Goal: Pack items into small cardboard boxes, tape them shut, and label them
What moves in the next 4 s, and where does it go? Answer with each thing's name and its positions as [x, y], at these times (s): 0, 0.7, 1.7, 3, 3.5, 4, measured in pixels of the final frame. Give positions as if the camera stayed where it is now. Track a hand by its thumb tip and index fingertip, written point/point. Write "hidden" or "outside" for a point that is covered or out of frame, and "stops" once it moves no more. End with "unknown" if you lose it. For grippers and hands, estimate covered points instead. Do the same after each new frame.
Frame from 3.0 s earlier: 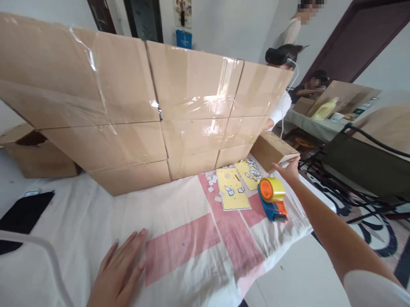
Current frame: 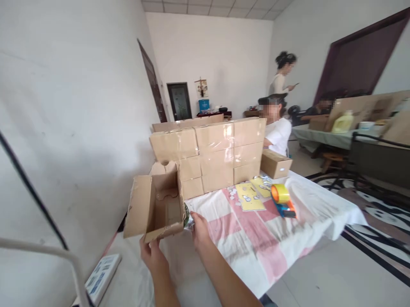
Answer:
small cardboard box with torn flaps: [160, 205] [179, 207] [217, 211] [230, 211] stops
green and white drink carton: [188, 217] [209, 217] [264, 201] [250, 173] [222, 214] [222, 212]
left hand: [154, 234]/[153, 229] [198, 225]/[157, 222] [203, 241]/[190, 217] [208, 246]/[204, 239] [186, 236]/[186, 231] [123, 231]/[121, 236]
right hand: [191, 212]/[193, 213] [210, 214]/[213, 213] [266, 199]/[258, 193] [243, 184]/[243, 165] [232, 219]/[222, 213] [229, 218]/[221, 212]

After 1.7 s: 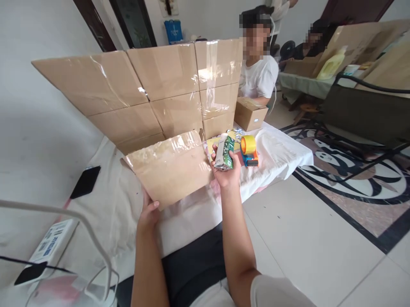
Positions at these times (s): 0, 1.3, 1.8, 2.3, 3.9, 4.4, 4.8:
small cardboard box with torn flaps: [172, 169] [189, 167] [189, 167] [189, 167] [192, 180] [190, 175] [190, 171]
green and white drink carton: [224, 153] [192, 113] [180, 170] [183, 168] [184, 178] [182, 177] [181, 177]
small blue-edged label sticker: hidden hidden [153, 192] hidden [73, 207] stops
left hand: [160, 198]/[149, 177] [171, 199]/[169, 193] [147, 194]/[148, 189] [73, 198]/[72, 203] [162, 191]/[157, 177] [162, 188]/[156, 171] [160, 195]/[151, 177]
right hand: [229, 151]/[222, 145] [193, 134]/[196, 106] [193, 174]/[184, 169] [192, 173]/[185, 168] [194, 181]/[182, 179] [187, 181]/[179, 177] [209, 150]/[206, 146]

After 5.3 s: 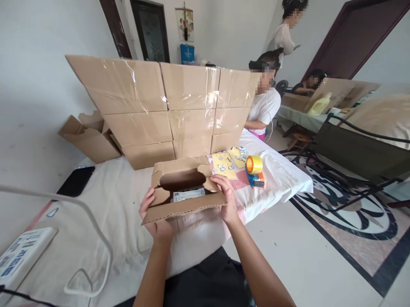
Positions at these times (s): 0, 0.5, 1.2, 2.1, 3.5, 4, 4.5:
small cardboard box with torn flaps: [184, 193] [185, 193] [187, 191] [186, 187] [183, 185] [184, 181] [185, 185]
left hand: [158, 209]/[156, 197] [152, 195]/[147, 184] [151, 199]/[158, 189] [187, 254]/[189, 255] [247, 293]/[247, 287] [157, 201]/[151, 176] [157, 196]/[148, 181]
right hand: [229, 186]/[210, 176] [223, 189]/[209, 180] [219, 186]/[210, 174] [221, 189]/[210, 173] [217, 182]/[208, 173] [217, 180]/[207, 171] [210, 166]/[208, 156]

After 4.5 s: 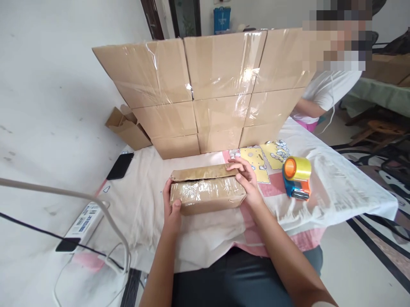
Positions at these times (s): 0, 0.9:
left hand: [178, 198]/[171, 178] [216, 203]/[214, 182]
right hand: [237, 173]/[236, 159] [287, 175]/[292, 169]

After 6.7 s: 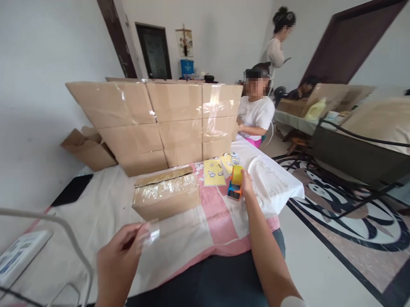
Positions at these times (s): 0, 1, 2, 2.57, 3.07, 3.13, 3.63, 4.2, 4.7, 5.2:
tape dispenser with yellow roll: [236, 182] [226, 181] [226, 181] [226, 181] [226, 181] [226, 181] [226, 181] [226, 181] [232, 180] [249, 177]
strip of clear tape: [151, 233] [164, 201] [198, 170] [177, 177] [178, 172] [179, 172] [185, 179] stops
left hand: [147, 226]/[143, 230] [158, 203]/[156, 214] [175, 211]/[179, 213] [224, 224]/[225, 218] unknown
right hand: [242, 168]/[240, 173] [173, 197]/[171, 189] [189, 174]/[190, 176] [175, 172]/[181, 176] [172, 170]/[177, 172] [173, 170]/[178, 172] [173, 177]/[179, 162] [170, 187]/[166, 178] [223, 174]/[239, 162] [242, 177]/[254, 164]

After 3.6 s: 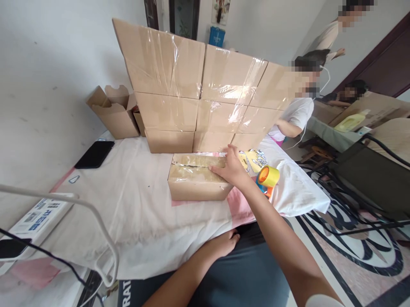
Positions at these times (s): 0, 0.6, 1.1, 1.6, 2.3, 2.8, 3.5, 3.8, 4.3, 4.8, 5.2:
tape dispenser with yellow roll: [267, 180] [267, 180] [266, 182] [281, 182] [287, 181] stops
left hand: [240, 235]/[240, 236] [242, 239]/[242, 244] [243, 239]/[243, 245] [249, 244]/[246, 249] [244, 237]/[244, 246] unknown
right hand: [210, 167]/[217, 151] [211, 178]/[204, 167] [257, 174]/[277, 164] [275, 181]/[291, 169] [254, 167]/[250, 162] [236, 169]/[236, 172] [252, 161]/[250, 169] [256, 162]/[253, 169] [255, 166]/[256, 167] [254, 168]/[256, 167] [253, 170]/[255, 167]

